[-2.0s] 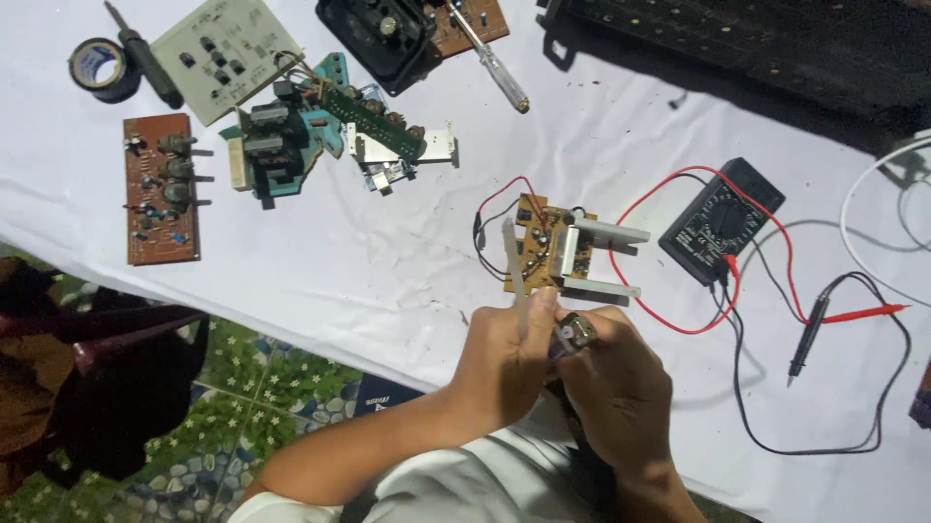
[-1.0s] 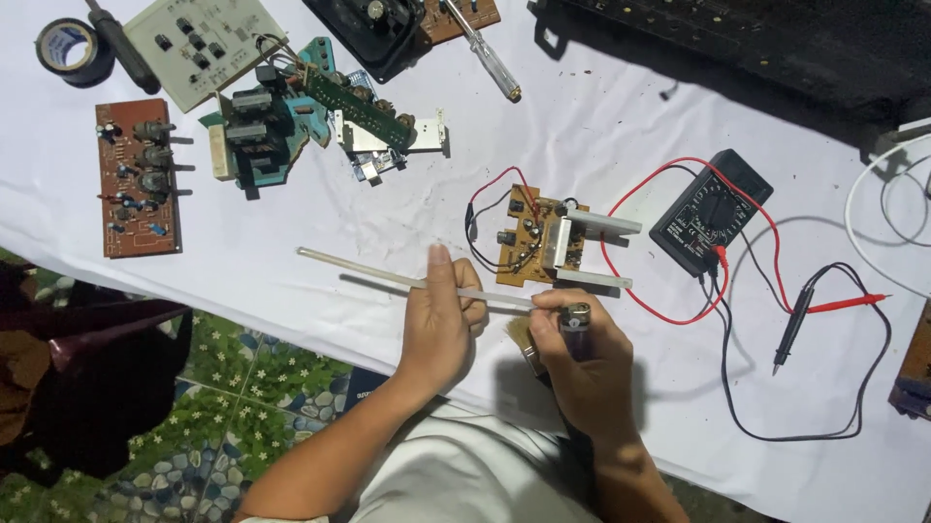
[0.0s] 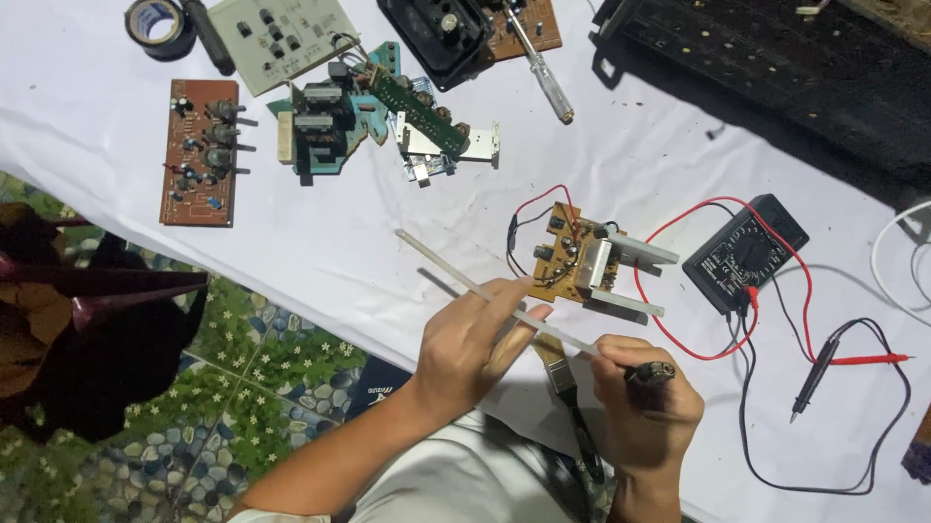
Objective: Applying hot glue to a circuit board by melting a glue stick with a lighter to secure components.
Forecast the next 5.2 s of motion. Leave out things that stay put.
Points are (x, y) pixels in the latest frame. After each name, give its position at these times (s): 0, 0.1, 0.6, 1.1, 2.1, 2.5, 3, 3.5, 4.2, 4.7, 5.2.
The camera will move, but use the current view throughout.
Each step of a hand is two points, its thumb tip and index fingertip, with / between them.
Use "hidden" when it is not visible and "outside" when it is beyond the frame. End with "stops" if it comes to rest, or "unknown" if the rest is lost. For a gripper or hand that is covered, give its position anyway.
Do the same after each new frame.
translucent white glue stick: (502, 304) (500, 304) (483, 309) (459, 363) (470, 363) (470, 346) (454, 340) (440, 360) (355, 290) (332, 286) (325, 285)
lighter with metal top: (647, 376) (647, 370) (600, 399) (645, 348) (590, 363) (600, 355) (584, 363) (581, 365) (592, 235) (582, 259) (623, 243)
tan circuit board with metal heatsinks and wires: (586, 261) (586, 261) (586, 261) (586, 261) (586, 261) (586, 261) (586, 261) (586, 261) (582, 268) (573, 277) (580, 265)
left hand: (542, 314)/(527, 283) (534, 307)/(518, 298) (521, 309)/(492, 349) (426, 346)/(453, 400) (446, 328)/(508, 392) (450, 299)/(494, 386) (469, 313)/(503, 361) (469, 311)/(494, 358) (370, 225)/(424, 293) (338, 225)/(394, 289) (336, 222)/(387, 290)
right hand: (602, 363)/(608, 359) (597, 360)/(607, 349) (559, 405)/(557, 387) (625, 361)/(618, 317) (575, 362)/(575, 321) (571, 341)/(593, 317) (563, 356)/(565, 339) (566, 364)/(551, 339) (589, 240)/(567, 217) (579, 254)/(550, 251) (577, 262)/(580, 201)

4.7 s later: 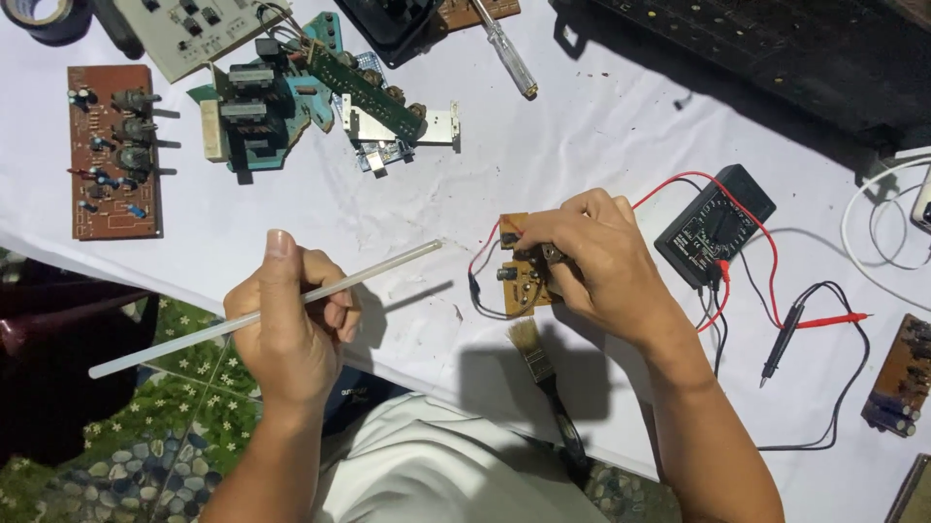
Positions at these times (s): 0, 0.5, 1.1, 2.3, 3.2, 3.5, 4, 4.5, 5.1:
translucent white glue stick: (276, 309) (268, 308) (331, 278) (382, 239) (385, 202) (399, 188) (407, 190) stops
lighter with metal top: (553, 251) (595, 235) (542, 284) (560, 313) (659, 148) (583, 152) (560, 200) (558, 204) (546, 205)
left hand: (276, 239)/(350, 304) (273, 236)/(343, 305) (350, 211)/(408, 266) (409, 173)/(447, 252) (433, 153)/(428, 235) (437, 137)/(433, 215) (440, 144)/(451, 217) stops
right hand: (549, 246)/(518, 245) (548, 257)/(547, 192) (502, 283)/(509, 264) (539, 298)/(505, 264) (641, 165)/(631, 121) (590, 159)/(565, 155) (562, 174)/(580, 218) (557, 177)/(577, 221) (546, 181)/(574, 219)

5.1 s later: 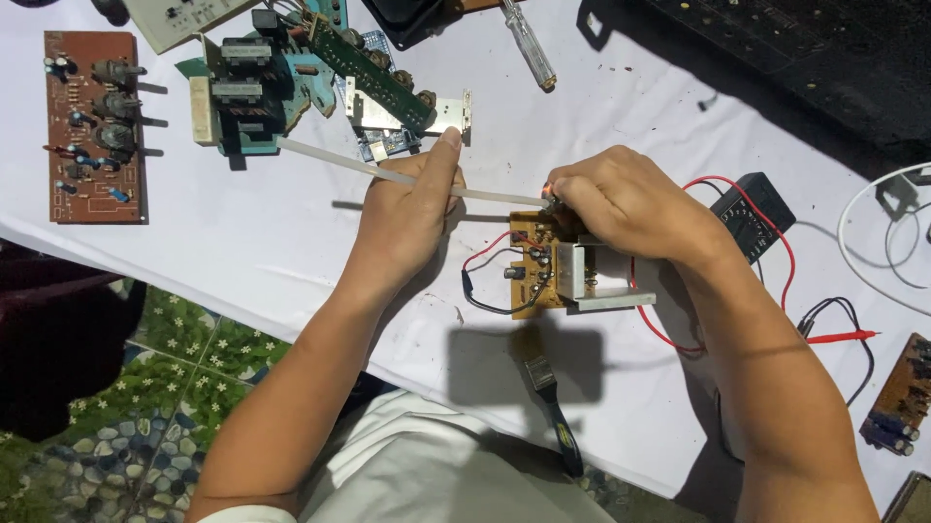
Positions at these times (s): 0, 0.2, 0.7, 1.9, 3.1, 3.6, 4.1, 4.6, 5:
translucent white glue stick: (415, 182) (411, 181) (418, 181) (418, 181) (421, 183) (419, 184) (418, 185) (429, 197) (429, 198)
lighter with metal top: (560, 205) (563, 202) (568, 209) (568, 209) (567, 212) (565, 211) (565, 210) (570, 191) (572, 187)
left hand: (450, 131)/(459, 208) (445, 129)/(456, 209) (455, 133)/(466, 212) (457, 135)/(465, 212) (462, 136)/(470, 220) (462, 139)/(470, 219) (462, 141)/(468, 219) (472, 154)/(432, 222) (477, 157)/(436, 225)
right hand: (563, 180)/(590, 222) (568, 176)/(596, 213) (580, 186)/(580, 194) (581, 195)/(577, 194) (578, 196)/(574, 195) (575, 193)/(575, 195) (573, 190)/(576, 196) (597, 174)/(595, 188) (587, 162)/(593, 183)

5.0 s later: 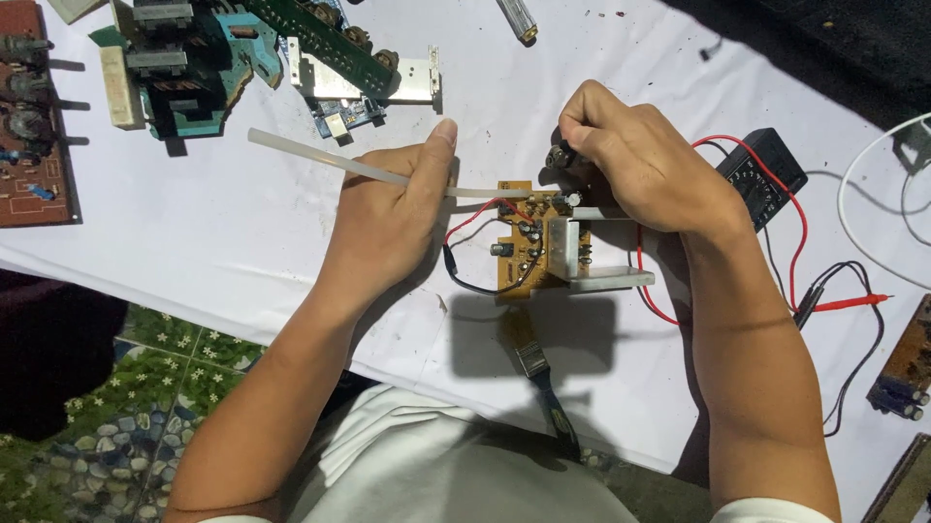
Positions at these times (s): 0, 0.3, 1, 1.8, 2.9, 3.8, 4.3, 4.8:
translucent white glue stick: (396, 177) (384, 178) (358, 189) (394, 208) (394, 204) (445, 197) (578, 139) (665, 121)
lighter with metal top: (561, 155) (560, 156) (558, 154) (559, 153) (558, 155) (558, 155) (614, 160) (604, 169)
left hand: (449, 126)/(407, 209) (438, 125)/(396, 207) (412, 124)/(398, 224) (440, 146)/(403, 232) (448, 145)/(408, 230) (506, 141)/(458, 224) (625, 138)/(540, 192) (593, 196)/(504, 186)
right hand: (578, 126)/(586, 150) (578, 128)/(584, 152) (576, 127)/(579, 150) (577, 126)/(577, 149) (574, 130)/(576, 151) (570, 130)/(571, 151) (558, 188)/(572, 191) (554, 206)/(553, 183)

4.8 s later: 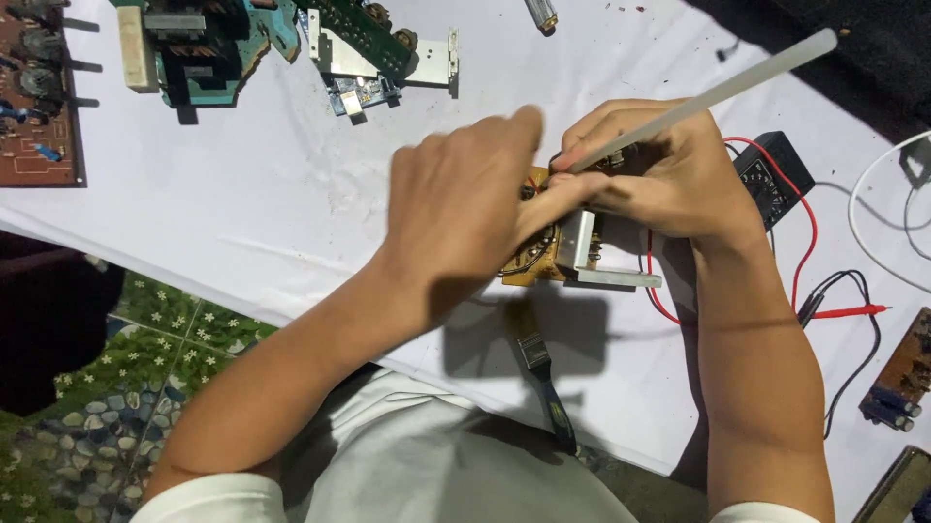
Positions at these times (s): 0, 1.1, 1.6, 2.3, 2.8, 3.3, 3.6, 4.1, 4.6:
translucent white glue stick: (681, 110) (649, 80) (667, 77) (675, 76) (667, 76) (692, 63) (684, 72) (664, 84) (651, 86)
lighter with metal top: (617, 157) (616, 136) (631, 125) (629, 130) (630, 122) (659, 108) (650, 116) (618, 141) (620, 132)
tan circuit board with metal heatsinks and wires: (564, 235) (565, 233) (567, 219) stops
left hand: (605, 183)/(515, 171) (510, 214)/(467, 240) (443, 229)/(477, 253) (553, 220)/(523, 203) (547, 220)/(524, 197) stops
right hand: (565, 192)/(564, 170) (560, 142)/(585, 140) (576, 122)/(598, 130) (580, 123)/(606, 134) (581, 113)/(613, 133) (597, 95)/(628, 116) (590, 113)/(616, 120) (574, 130)/(607, 140) (573, 121)/(606, 136)

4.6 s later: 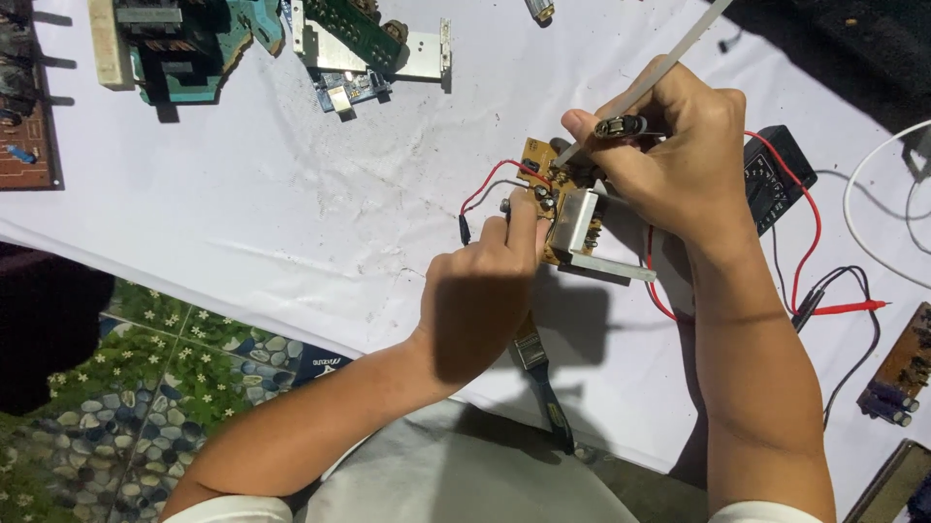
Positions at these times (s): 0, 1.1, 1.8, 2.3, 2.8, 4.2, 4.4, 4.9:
translucent white glue stick: (655, 80) (761, 47) (712, 65) (714, 68) (732, 101) (733, 136) (742, 129) (741, 110)
lighter with metal top: (621, 128) (694, 86) (637, 117) (633, 121) (635, 147) (640, 169) (650, 163) (658, 144)
left hand: (545, 218)/(516, 195) (545, 216)/(514, 200) (548, 217)/(515, 201) (547, 214)/(514, 203) (545, 212)/(514, 210) (546, 209)/(512, 223) (547, 210)/(513, 217) (553, 281)/(530, 268)
right hand: (572, 116)/(607, 132) (628, 79)/(646, 87) (583, 121)/(599, 124) (580, 120)/(599, 129) (580, 139)/(610, 144) (576, 158)/(604, 150) (588, 149)/(612, 147) (595, 143)/(618, 144)

